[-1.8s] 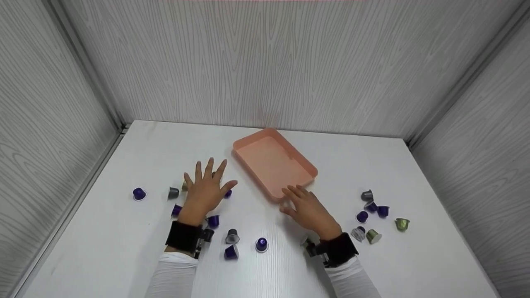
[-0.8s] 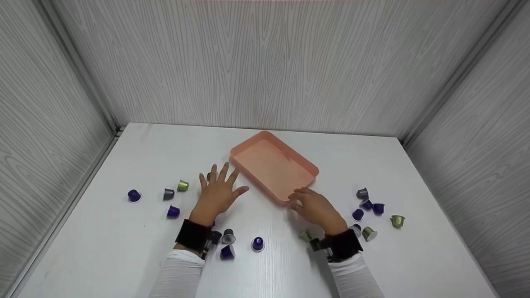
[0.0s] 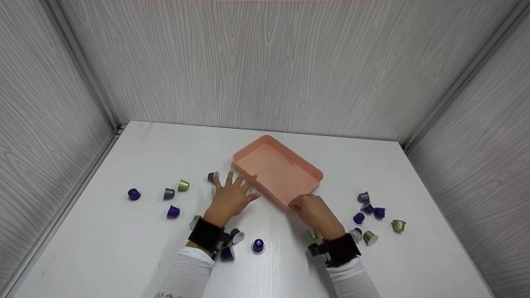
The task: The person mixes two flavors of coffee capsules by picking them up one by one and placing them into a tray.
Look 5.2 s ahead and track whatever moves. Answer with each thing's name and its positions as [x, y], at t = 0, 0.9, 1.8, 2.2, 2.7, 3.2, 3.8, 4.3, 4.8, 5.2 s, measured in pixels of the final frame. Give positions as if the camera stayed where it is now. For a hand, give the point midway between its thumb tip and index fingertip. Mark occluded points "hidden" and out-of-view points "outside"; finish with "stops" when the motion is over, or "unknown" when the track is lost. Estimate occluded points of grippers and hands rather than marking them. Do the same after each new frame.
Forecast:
left hand: [255, 180] [255, 186] [250, 187] [248, 186] [242, 181] [238, 187] [239, 183] stops
right hand: [287, 204] [299, 202] [310, 199] [313, 191] [315, 188] [312, 189] [315, 186] [305, 208] [301, 216] [301, 219]

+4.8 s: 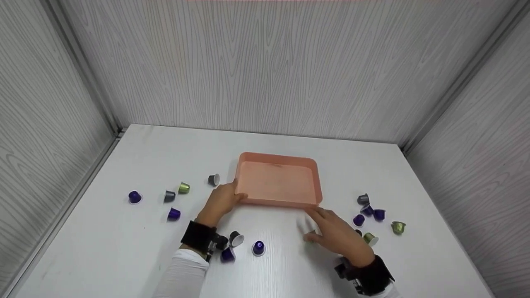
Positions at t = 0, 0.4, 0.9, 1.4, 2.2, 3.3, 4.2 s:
pink plastic tray: [277, 180] [278, 180] [278, 180] [276, 182] [276, 187] stops
green coffee capsule: [310, 236] [310, 236] [310, 236] [311, 235] [308, 233] [307, 223] [290, 189]
right hand: [301, 218] [301, 221] [303, 226] [307, 228] [307, 230] [303, 222] [284, 187]

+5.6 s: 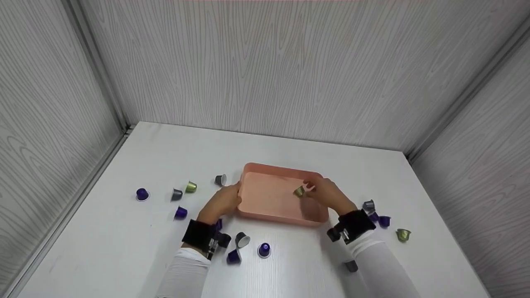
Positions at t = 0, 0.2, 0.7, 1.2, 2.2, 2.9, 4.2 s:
right hand: [301, 184] [304, 186] [318, 197] [336, 203] [352, 225] [362, 232] [370, 240]

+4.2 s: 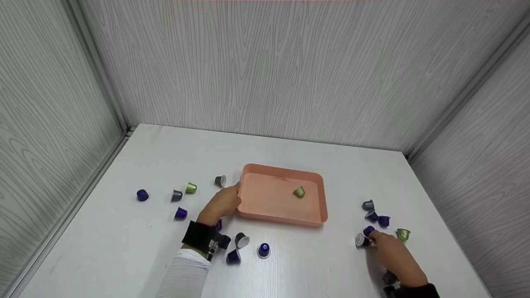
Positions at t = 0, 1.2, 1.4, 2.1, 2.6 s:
green coffee capsule: hidden [365, 223] [358, 216] [331, 195] [313, 181]
right hand: [369, 240] [358, 219] [350, 212] [322, 192] [304, 179]

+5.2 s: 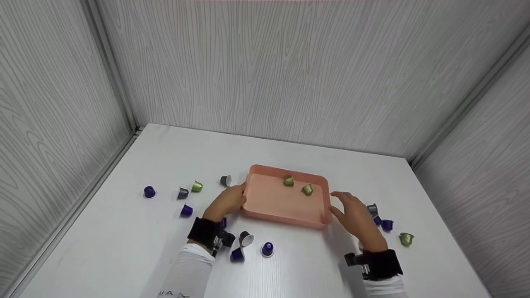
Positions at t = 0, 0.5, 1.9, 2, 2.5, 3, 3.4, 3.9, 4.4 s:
right hand: [326, 196] [337, 197] [370, 210] [371, 211] [370, 212] [370, 217] [377, 218] [381, 220] [381, 218]

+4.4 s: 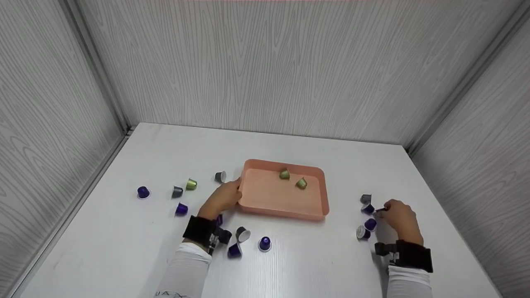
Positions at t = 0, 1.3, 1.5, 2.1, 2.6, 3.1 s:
purple coffee capsule: [382, 210] [355, 195] [348, 194] [328, 175] [304, 174] [291, 180]
right hand: [379, 207] [352, 190] [344, 189] [322, 171] [298, 172] [287, 180]

